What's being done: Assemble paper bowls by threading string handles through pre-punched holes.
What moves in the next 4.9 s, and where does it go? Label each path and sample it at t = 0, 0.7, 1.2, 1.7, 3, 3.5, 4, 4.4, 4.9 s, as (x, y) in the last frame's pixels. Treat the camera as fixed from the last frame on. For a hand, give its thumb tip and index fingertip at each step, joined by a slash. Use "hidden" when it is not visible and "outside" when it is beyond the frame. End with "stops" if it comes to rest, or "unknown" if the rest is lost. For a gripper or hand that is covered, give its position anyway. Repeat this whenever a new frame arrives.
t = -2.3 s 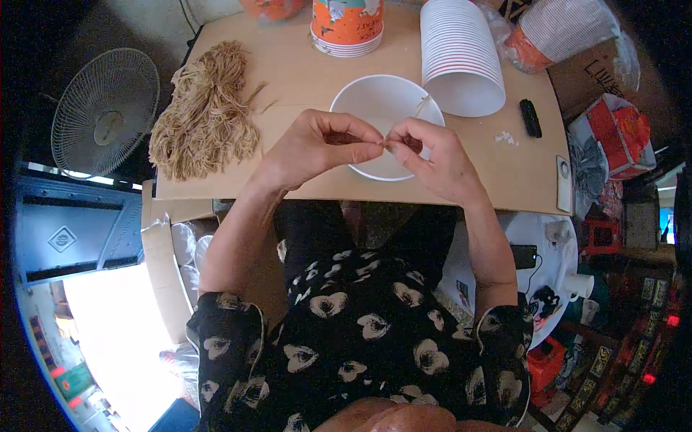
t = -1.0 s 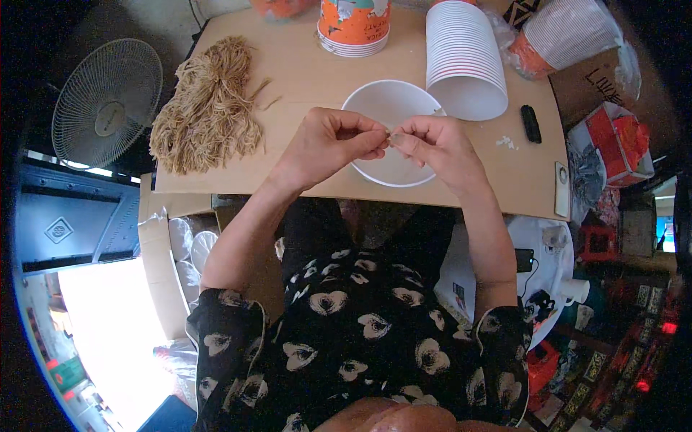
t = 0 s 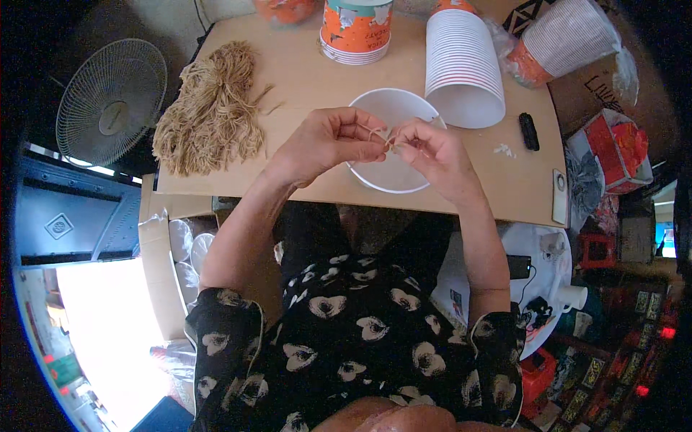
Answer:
piece of tan twine: (387, 140) (390, 147) (392, 142) (393, 144) (413, 137) (410, 137) (405, 129) (400, 132) (401, 115)
left hand: (379, 148)/(382, 135) (379, 145)/(379, 139) (383, 143)/(387, 138) (385, 147)/(390, 144) (393, 148)/(398, 147) (389, 143)/(394, 144) (390, 146)/(394, 140) (386, 141)/(390, 127) (377, 141)/(376, 136)
right hand: (399, 148)/(397, 148) (402, 147)/(397, 149) (405, 145)/(399, 143) (397, 153)/(399, 144) (420, 136)/(416, 134) (423, 131)/(419, 131) (414, 129)/(408, 128) (402, 134)/(398, 135) (409, 119)/(400, 115)

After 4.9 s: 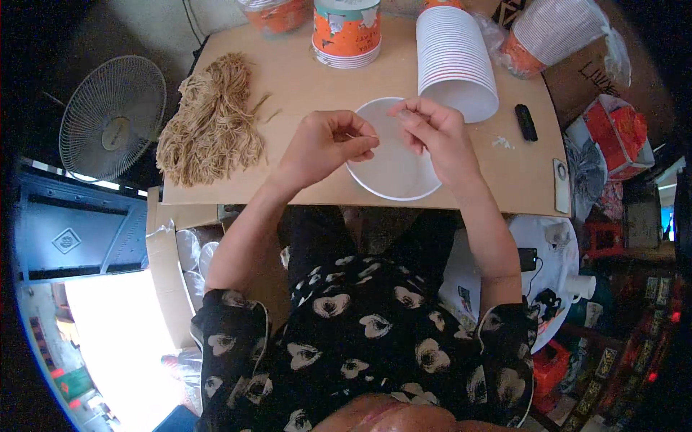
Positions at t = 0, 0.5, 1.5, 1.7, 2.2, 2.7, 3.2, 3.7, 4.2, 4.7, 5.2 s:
piece of tan twine: (394, 114) (388, 144) (389, 142) (388, 141) (397, 155) (387, 144) (395, 151) (396, 139) (398, 140) (406, 151) (409, 157)
left hand: (371, 141)/(370, 136) (377, 139)/(381, 134) (381, 149)/(383, 141) (383, 152)/(384, 141) (378, 140)/(383, 142) (380, 148)/(381, 140) (380, 147)/(374, 145) (383, 148)/(382, 142) (377, 153)/(384, 123) (394, 156)/(398, 148) (403, 165)/(405, 162)
right hand: (401, 118)/(392, 115) (392, 153)/(397, 139) (395, 143)/(393, 148) (396, 142)/(393, 149) (403, 132)/(396, 127) (392, 146)/(387, 139) (405, 134)/(398, 137) (400, 138)/(397, 139) (406, 133)/(403, 138) (416, 154)/(418, 151) (413, 153)/(413, 146)

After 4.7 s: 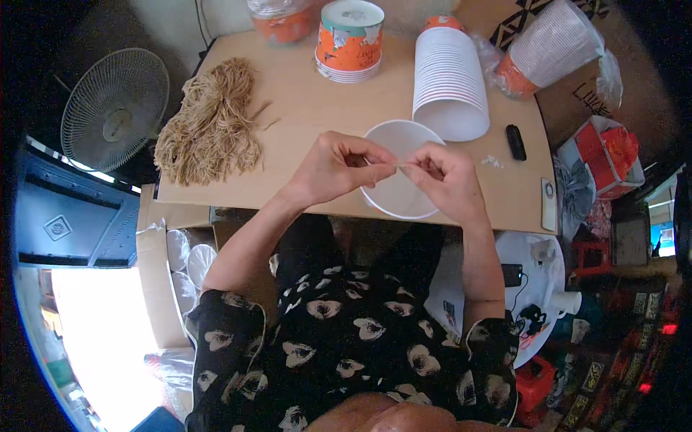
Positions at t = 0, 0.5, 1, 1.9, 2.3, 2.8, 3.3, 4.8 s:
orange paper bowl with white inside: (402, 171) (402, 171) (402, 171) (402, 171) (414, 192) (387, 108) (355, 12) (350, 33)
piece of tan twine: (398, 164) (401, 170) (397, 167) (419, 171) (451, 162) (411, 87) hidden hidden
left hand: (386, 169)/(391, 161) (395, 178)/(396, 175) (394, 177)/(395, 174) (378, 183)/(378, 177) (370, 206)/(374, 190) (333, 108)/(331, 98) (323, 37)/(329, 42) (415, 120)/(408, 114)
right hand: (407, 168)/(409, 165) (404, 167)/(404, 160) (402, 167)/(404, 163) (449, 166)/(449, 170) (496, 147)/(493, 164) (434, 93)/(434, 88) outside (471, 134)/(477, 139)

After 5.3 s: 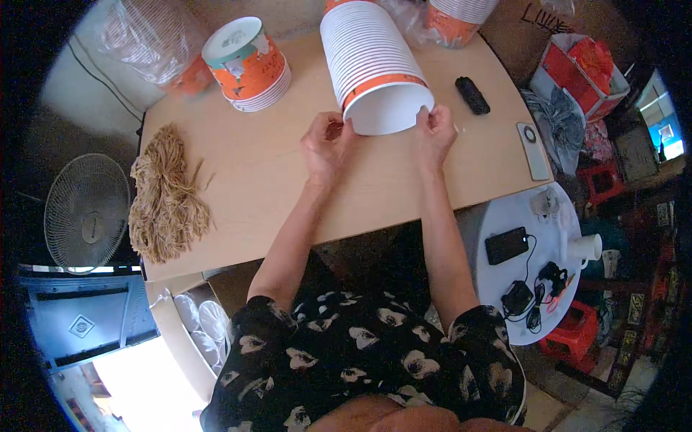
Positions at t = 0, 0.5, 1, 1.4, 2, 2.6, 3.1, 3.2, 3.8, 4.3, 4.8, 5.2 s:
orange paper bowl with white inside: (387, 105) (386, 129) (347, 152) (263, 188) (295, 163) (287, 172) stops
piece of tan twine: hidden hidden hidden hidden hidden (203, 210) (258, 237) (270, 245) (265, 247) (266, 248) (322, 269) (331, 257)
left hand: (345, 122)/(339, 121) (349, 149)/(338, 114) (303, 174)/(309, 153) (239, 189)/(248, 173) (204, 181)/(201, 173) (263, 236)/(260, 236) (317, 269)/(317, 259) (324, 273)/(325, 264) (325, 260)/(329, 244) (329, 264)/(330, 261) (331, 262)/(323, 256) (294, 205)/(293, 169)
right hand: (420, 108)/(424, 113) (395, 176)/(437, 114) (371, 167)/(389, 123) (400, 93)/(404, 84) (348, 193)/(346, 167) (310, 247)/(301, 243) (326, 244)/(314, 244) (335, 239)/(323, 237) (338, 253)/(337, 264) (338, 271)/(335, 277) (346, 262)/(348, 257) (350, 218)/(355, 214)

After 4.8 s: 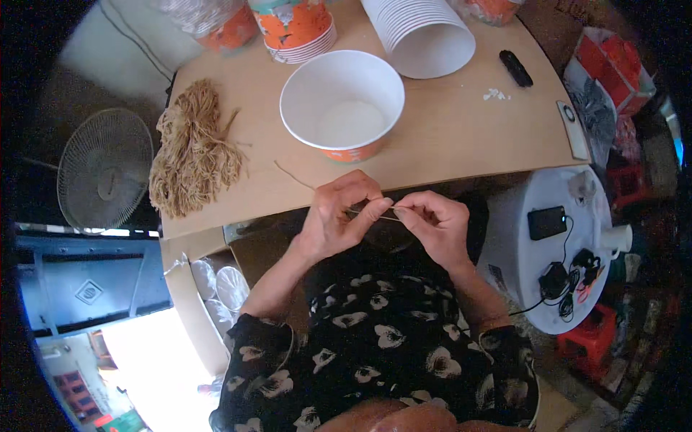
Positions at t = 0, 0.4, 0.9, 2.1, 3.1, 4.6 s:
orange paper bowl with white inside: (343, 105) (343, 105) (354, 98) (347, 98) (292, 107) (306, 112)
piece of tan twine: (373, 215) (386, 200) (387, 201) (367, 202) (385, 91) (406, 93)
left hand: (386, 205)/(376, 200) (351, 136)/(359, 91) (377, 148)/(388, 118) (379, 133)/(379, 130) (384, 113)/(385, 82) (385, 95)/(392, 98)
right hand: (401, 210)/(402, 206) (411, 158)/(416, 154) (407, 153)/(414, 150) (397, 141)/(399, 135) (399, 78)/(395, 79) (425, 96)/(427, 89)

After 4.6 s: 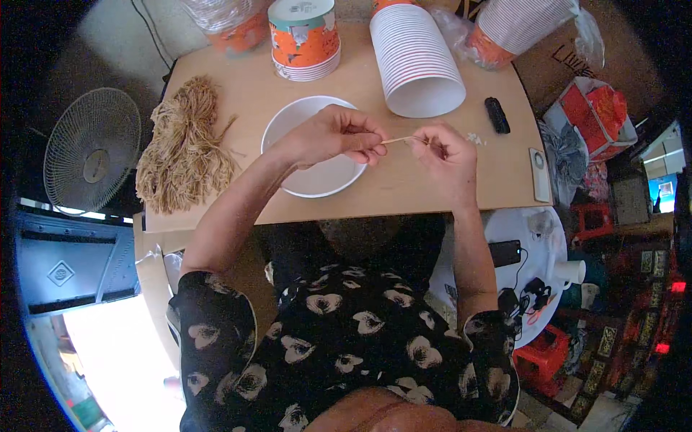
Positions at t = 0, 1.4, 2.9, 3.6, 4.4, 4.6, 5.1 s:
piece of tan twine: (396, 140) (386, 145) stops
right hand: (411, 145)/(414, 139) (394, 147)/(389, 151) (395, 143)/(387, 142) (394, 153)/(390, 153) stops

